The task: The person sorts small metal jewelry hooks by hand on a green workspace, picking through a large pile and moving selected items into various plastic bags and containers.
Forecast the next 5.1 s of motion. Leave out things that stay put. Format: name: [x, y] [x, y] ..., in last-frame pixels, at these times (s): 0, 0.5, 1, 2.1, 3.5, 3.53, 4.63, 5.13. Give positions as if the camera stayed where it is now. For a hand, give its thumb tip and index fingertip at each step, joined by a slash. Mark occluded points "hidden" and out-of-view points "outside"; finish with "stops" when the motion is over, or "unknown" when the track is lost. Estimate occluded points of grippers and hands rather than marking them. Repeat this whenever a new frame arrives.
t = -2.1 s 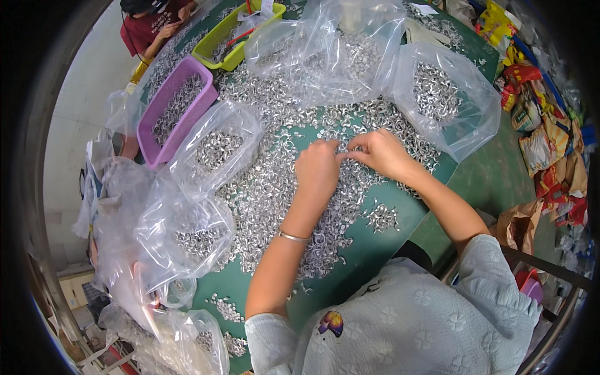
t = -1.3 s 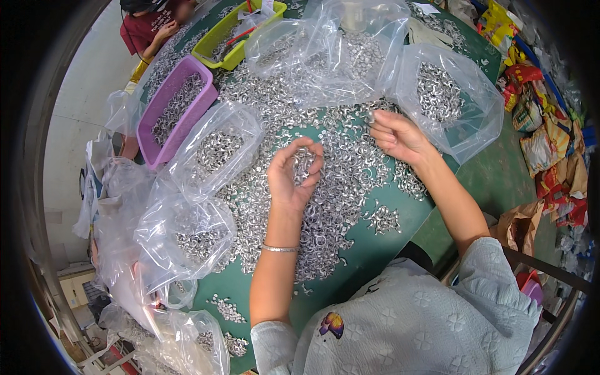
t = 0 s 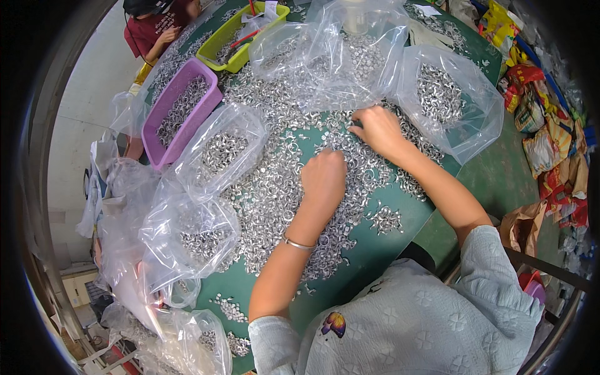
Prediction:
handful of silver metal hooks: [327, 168] [316, 175] [304, 176] [337, 191] hidden hidden hidden hidden
handful of silver metal hooks: [379, 130] [375, 131] hidden [352, 181] hidden hidden hidden hidden
left hand: [342, 164]/[338, 162] [326, 152]/[330, 155] [297, 148]/[305, 150] [309, 182]/[325, 160] [329, 182]/[316, 156] [333, 184]/[319, 155] [311, 200]/[320, 184] [300, 203]/[304, 189]
right hand: [355, 127]/[362, 125] [367, 117]/[359, 119] [356, 124]/[354, 125] [360, 159]/[344, 157] [360, 170]/[356, 143] [356, 167]/[355, 141] [348, 177]/[341, 170] [330, 161]/[329, 156]

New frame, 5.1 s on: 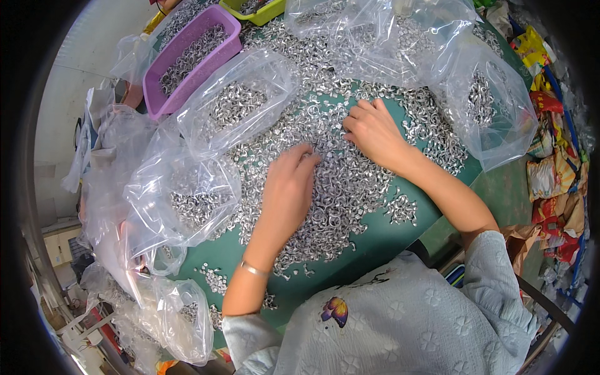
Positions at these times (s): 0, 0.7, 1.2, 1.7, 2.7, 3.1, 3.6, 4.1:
handful of silver metal hooks: hidden hidden [384, 115] hidden hidden hidden hidden [360, 140]
left hand: [314, 175]/[321, 161] [329, 147]/[328, 137] [318, 132]/[324, 127] [327, 131]/[320, 121] [314, 146]/[307, 134] [325, 168]/[320, 153] [292, 186]/[289, 173] [292, 191]/[285, 180]
right hand: [350, 136]/[350, 130] [359, 129]/[359, 120] [376, 110]/[369, 110] [377, 112]/[372, 105] [339, 134]/[342, 136] [345, 126]/[350, 128] [353, 154]/[354, 148] [364, 141]/[362, 144]

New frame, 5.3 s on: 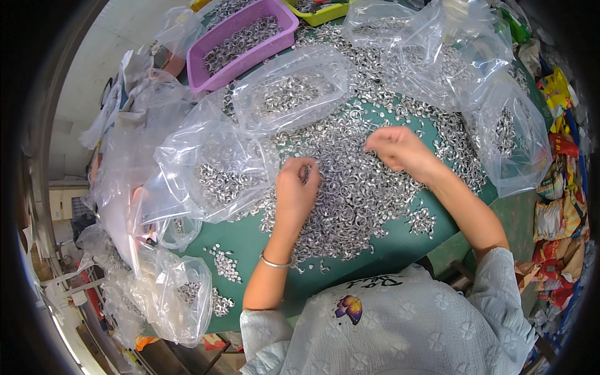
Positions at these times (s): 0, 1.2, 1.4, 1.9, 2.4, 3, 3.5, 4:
handful of silver metal hooks: [305, 173] [303, 152] [307, 154] [305, 156] [306, 154] [308, 153] [312, 150] [317, 148]
left hand: [315, 168]/[311, 165] [311, 154]/[305, 145] [314, 153]/[308, 144] [312, 158]/[307, 150] [325, 139]/[319, 130] [317, 149]/[316, 145] [327, 140]/[320, 137] [313, 135]/[318, 135]
right hand: [373, 144]/[371, 147] [335, 144]/[345, 138] [337, 145]/[345, 140] [365, 123]/[364, 125] [345, 112]/[346, 114] [381, 129]/[379, 126] [386, 130]/[386, 126] [382, 142]/[384, 135]

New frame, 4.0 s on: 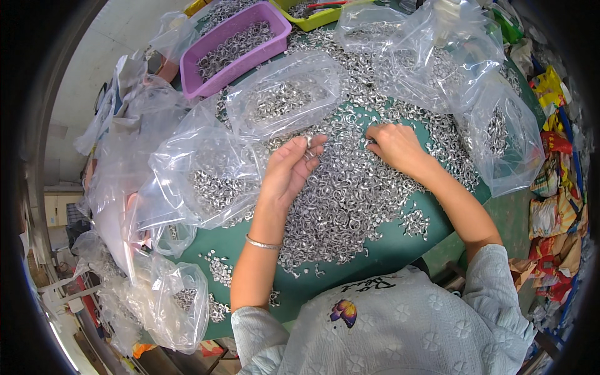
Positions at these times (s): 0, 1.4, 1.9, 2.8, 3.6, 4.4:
handful of silver metal hooks: [308, 153] [330, 182] [324, 183] [314, 183] hidden [321, 175]
handful of silver metal hooks: hidden [390, 155] [385, 153] [390, 170] [395, 145] [384, 140]
left hand: [304, 140]/[309, 140] [335, 182]/[331, 178] [313, 186]/[318, 181] [312, 171]/[322, 167] [344, 181]/[345, 175] [320, 159]/[327, 158]
right hand: [373, 145]/[375, 139] [371, 159]/[371, 162] [371, 163]/[367, 163] [382, 159]/[371, 159] [374, 148]/[372, 150] [378, 143]/[380, 142]

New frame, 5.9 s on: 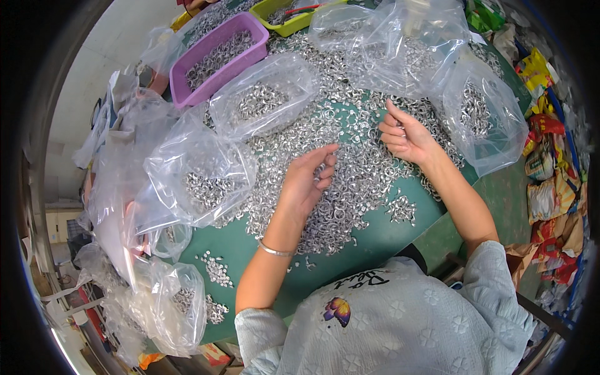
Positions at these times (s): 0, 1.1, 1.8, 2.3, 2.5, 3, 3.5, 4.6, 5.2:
handful of silver metal hooks: [320, 172] [345, 216] [341, 175] [346, 151] [348, 142] hidden hidden hidden hidden
left hand: [324, 154]/[335, 148] [350, 195]/[362, 196] [354, 168]/[353, 165] [357, 148]/[355, 139] [353, 142]/[349, 140] [368, 134]/[368, 138] [380, 153]/[378, 145] [375, 148]/[379, 139] [380, 142]/[384, 137]
right hand: [389, 101]/[390, 121] [401, 146]/[401, 134] [413, 137]/[414, 132] [389, 192]/[380, 173] [400, 171]/[396, 163] [416, 145]/[417, 139] [401, 137]/[400, 134] [401, 149]/[403, 140] [406, 150]/[406, 145]

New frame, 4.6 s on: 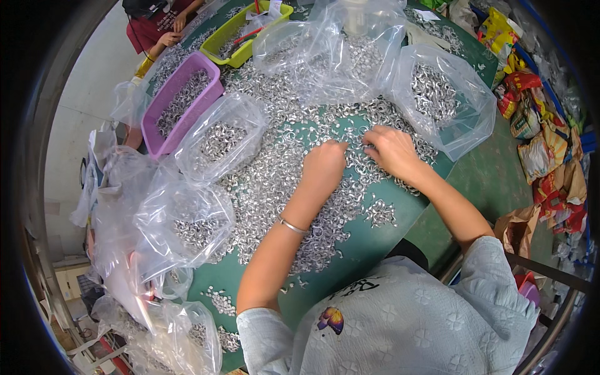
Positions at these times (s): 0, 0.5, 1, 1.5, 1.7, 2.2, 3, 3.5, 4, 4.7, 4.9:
handful of silver metal hooks: hidden hidden [323, 161] [336, 163] [312, 169] [343, 204] [352, 233] [253, 221] [255, 214] [260, 209] [254, 215]
handful of silver metal hooks: hidden hidden hidden hidden hidden [374, 153] [353, 147] [341, 143] [327, 155] [307, 171] [302, 176]
left hand: [343, 158]/[345, 147] [346, 151]/[349, 144] [342, 157]/[339, 159] [344, 160]/[342, 157] [315, 151]/[324, 150] [341, 181]/[354, 181] [358, 214]/[368, 210] [263, 210]/[260, 204] [264, 207]/[262, 204] stops
right hand: [369, 152]/[369, 142] [375, 151]/[373, 147] [363, 181]/[367, 171] [372, 146]/[372, 154] [359, 170]/[359, 162] [376, 137]/[368, 145] [338, 155]/[335, 153] [338, 149]/[335, 149] [288, 188]/[293, 184] [295, 182]/[295, 177] [288, 190]/[290, 188]

